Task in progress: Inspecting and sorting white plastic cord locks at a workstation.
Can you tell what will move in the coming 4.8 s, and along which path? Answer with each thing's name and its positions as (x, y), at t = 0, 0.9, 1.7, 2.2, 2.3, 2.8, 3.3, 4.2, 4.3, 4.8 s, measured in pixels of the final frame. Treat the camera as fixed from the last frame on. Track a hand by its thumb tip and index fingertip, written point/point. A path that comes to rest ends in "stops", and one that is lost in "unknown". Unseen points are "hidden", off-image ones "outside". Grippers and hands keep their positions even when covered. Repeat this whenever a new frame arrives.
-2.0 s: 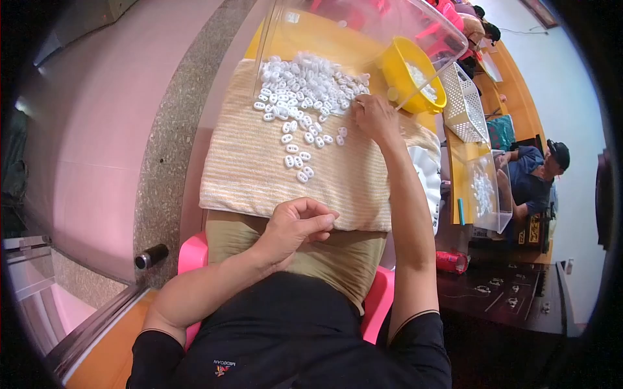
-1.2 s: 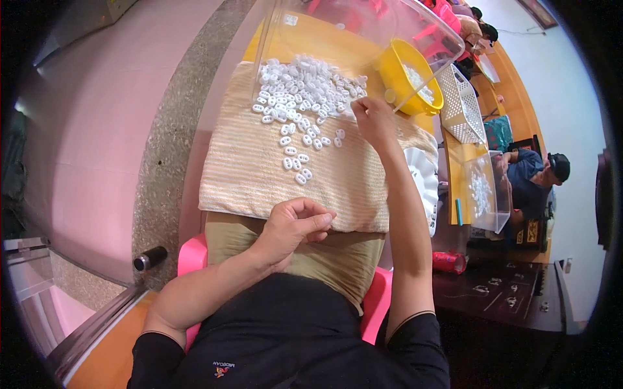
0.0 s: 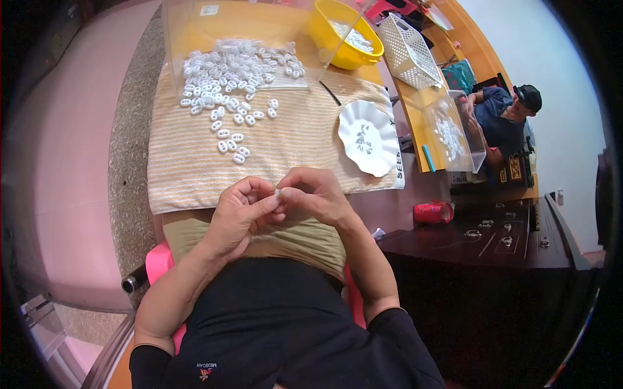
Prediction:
right hand: (285, 190)/(280, 189) (376, 149)/(374, 140) (374, 153)/(374, 150) (296, 194)/(294, 191) (290, 195)/(288, 193) (289, 194)/(287, 190) (288, 194)/(285, 192) (286, 192)/(280, 198) (286, 192)/(280, 194) (291, 195)/(283, 193)

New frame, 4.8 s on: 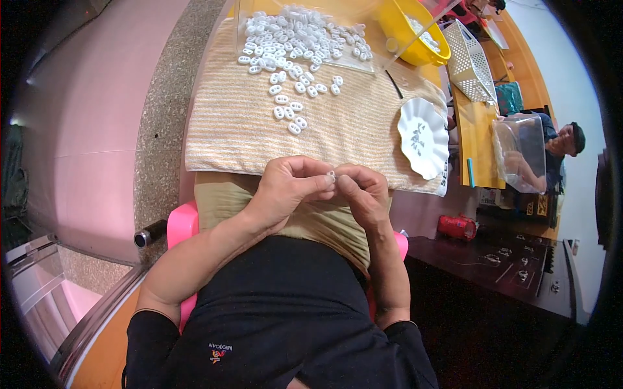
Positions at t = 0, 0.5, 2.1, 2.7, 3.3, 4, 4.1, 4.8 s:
small white cord lock plunger: (331, 176) (330, 176) (331, 174) (331, 173) (328, 168) (325, 163) (325, 163) (321, 159)
white oval two-hole cord lock shell: (321, 88) (321, 88) (321, 88) (321, 88) (321, 88) (332, 111) (333, 112) (342, 134)
left hand: (329, 177)/(332, 172) (328, 178)/(329, 172) (328, 177)/(330, 171) (329, 176)/(331, 170) (323, 169)/(324, 162) (322, 166)/(321, 159) (322, 165)/(321, 159) (318, 162)/(319, 155)
right hand: (341, 178)/(333, 175) (338, 176)/(331, 178) (339, 179)/(336, 174) (340, 177)/(337, 175) (342, 115)/(338, 107) (334, 111)/(335, 104) (335, 112)/(336, 105) (346, 144)/(345, 128)

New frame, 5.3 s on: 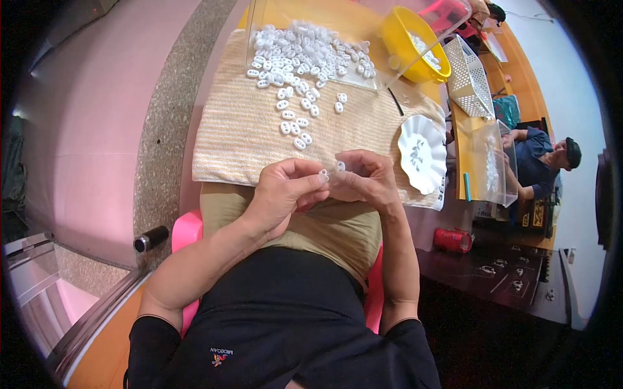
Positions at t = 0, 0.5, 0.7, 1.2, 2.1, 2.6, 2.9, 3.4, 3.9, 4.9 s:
white oval two-hole cord lock shell: (341, 166) (347, 156) (345, 159) (342, 162) (334, 169) (334, 170) (331, 171) stops
right hand: (339, 174)/(337, 160) (344, 165)/(341, 156) (344, 164)/(340, 157) (340, 171)/(338, 153) (335, 181)/(331, 164) (334, 182)/(331, 166) (333, 183)/(329, 167) (330, 186)/(326, 168) (330, 185)/(326, 169) (332, 189)/(326, 174)

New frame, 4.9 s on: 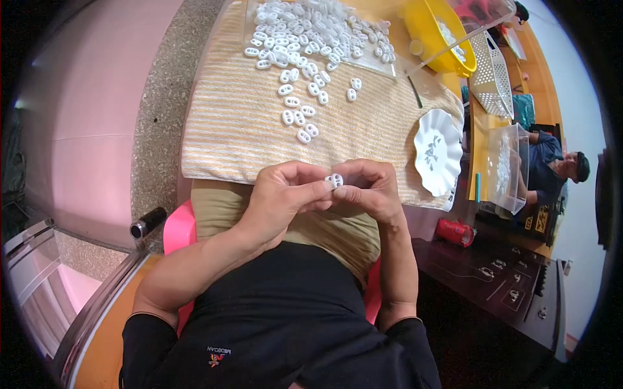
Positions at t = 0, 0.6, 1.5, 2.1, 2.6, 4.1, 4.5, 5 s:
small white cord lock plunger: (329, 181) (330, 184) (335, 185) (336, 193) (337, 193) hidden hidden hidden
white oval two-hole cord lock shell: (337, 181) (337, 186) (341, 185) (342, 195) (341, 195) hidden hidden hidden
left hand: (326, 182)/(327, 177) (327, 188)/(329, 184) (332, 188)/(333, 180) (336, 195)/(334, 189) (335, 194)/(331, 191) (330, 183)/(330, 182) (331, 184)/(334, 183) (334, 188)/(336, 186)
right hand: (337, 190)/(332, 171) (338, 197)/(334, 178) (341, 197)/(338, 178) (339, 211)/(337, 185) (337, 208)/(336, 188) (438, 114)/(435, 106) (454, 67)/(457, 60) (360, 89)/(361, 76)

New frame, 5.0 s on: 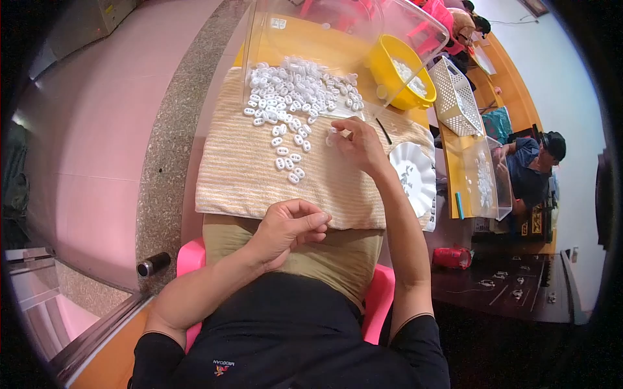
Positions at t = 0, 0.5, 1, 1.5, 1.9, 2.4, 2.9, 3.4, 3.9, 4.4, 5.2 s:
white oval two-hole cord lock shell: (332, 131) (330, 132) hidden hidden hidden (328, 164) stops
small white cord lock plunger: hidden hidden hidden hidden hidden hidden (323, 211) (321, 211) (321, 214) (324, 218) (324, 226)
right hand: (338, 136)/(338, 125) (333, 136)/(332, 129) (337, 143)/(338, 141) (340, 150)/(340, 146) (338, 149)/(337, 148) (325, 199)/(321, 194) (328, 212)/(322, 206) (323, 216)/(318, 203) (324, 216)/(317, 208) (330, 221)/(326, 213) (418, 168)/(417, 162)

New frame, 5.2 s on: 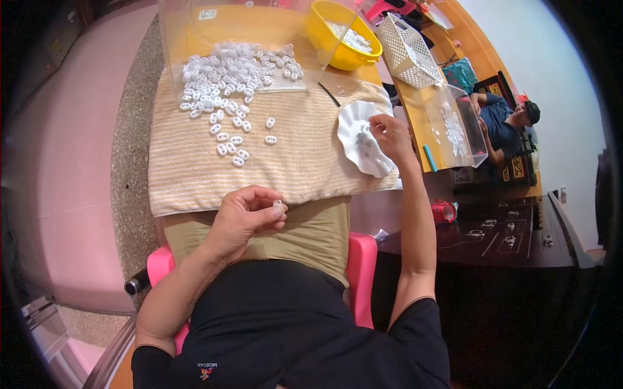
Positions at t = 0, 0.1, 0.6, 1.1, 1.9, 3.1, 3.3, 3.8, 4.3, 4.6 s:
small white cord lock plunger: (277, 203) (277, 203) (278, 203) (277, 203) (279, 192) stops
right hand: (375, 126)/(374, 121) (374, 127)/(370, 120) (370, 128)/(365, 123) (370, 132)/(368, 130) (289, 187)/(296, 180) (284, 197)/(282, 196) (288, 190)/(285, 189) (285, 192)/(282, 190) stops

